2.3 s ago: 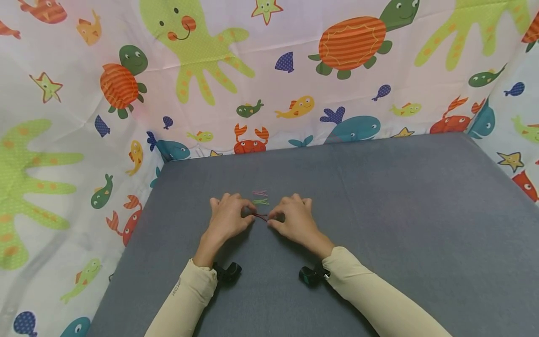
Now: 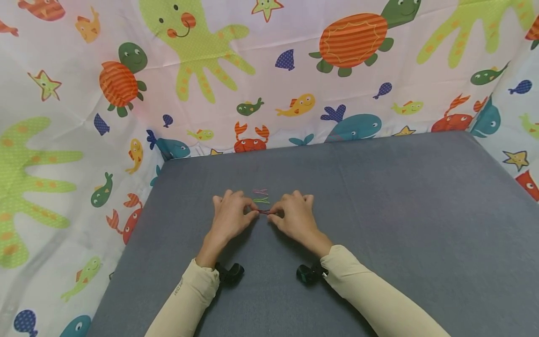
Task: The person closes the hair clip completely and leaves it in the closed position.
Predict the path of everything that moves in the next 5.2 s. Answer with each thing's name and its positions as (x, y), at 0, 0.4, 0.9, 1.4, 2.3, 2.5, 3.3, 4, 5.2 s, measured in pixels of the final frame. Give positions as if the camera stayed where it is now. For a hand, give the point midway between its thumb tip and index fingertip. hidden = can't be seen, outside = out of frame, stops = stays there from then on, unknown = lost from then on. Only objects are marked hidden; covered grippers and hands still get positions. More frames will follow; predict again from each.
red snap hair clip: (264, 212) (272, 206) (279, 203) (284, 196) (285, 196) (285, 196) (286, 198) stops
left hand: (261, 211) (268, 209) (277, 204) (282, 198) (283, 197) (283, 197) (285, 199) (288, 201) (288, 203)
right hand: (271, 216) (279, 209) (287, 205) (292, 199) (290, 194) (289, 195) (290, 199) (293, 202) (294, 203)

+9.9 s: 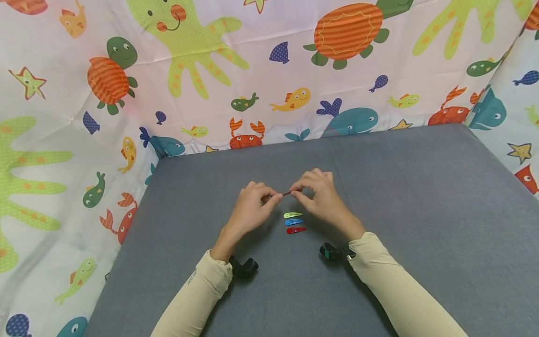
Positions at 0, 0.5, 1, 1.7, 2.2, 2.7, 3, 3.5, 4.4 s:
red snap hair clip: (286, 194) (285, 194) (285, 194) (286, 196) (285, 198) (286, 199) (287, 199) (288, 205) (289, 208)
right hand: (292, 193) (292, 194) (291, 195) (293, 197) (292, 199) (293, 199) (293, 200) (294, 205) (295, 207)

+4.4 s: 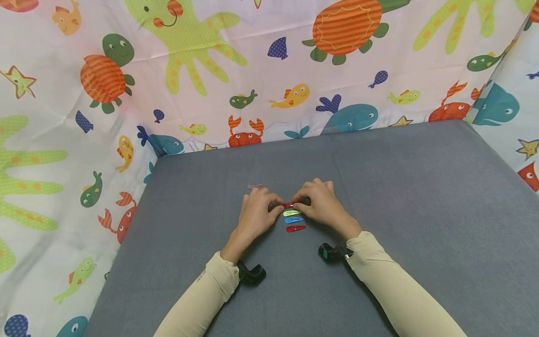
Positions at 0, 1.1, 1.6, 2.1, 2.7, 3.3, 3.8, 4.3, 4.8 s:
left hand: (286, 205) (286, 204) (281, 197) (275, 195) (269, 196) (261, 195) (256, 194) stops
right hand: (294, 205) (294, 204) (294, 202) (293, 203) (293, 199) (287, 198) (280, 199) (270, 198) (268, 197)

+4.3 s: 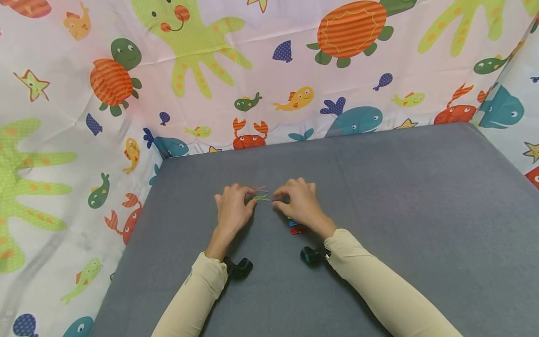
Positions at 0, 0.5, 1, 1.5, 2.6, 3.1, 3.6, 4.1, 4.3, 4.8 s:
lime green snap hair clip: (262, 198) (262, 198) (261, 198) (261, 198) (262, 198) (264, 196) (270, 194) (277, 191) (280, 191) (286, 191)
left hand: (258, 197) (258, 197) (258, 197) (257, 197) (260, 199) (262, 197) (267, 195) (274, 193) (277, 193) (283, 192)
right hand: (275, 200) (272, 199) (270, 199) (269, 199) (269, 199) (272, 197) (278, 194) (284, 193) (287, 193) (292, 194)

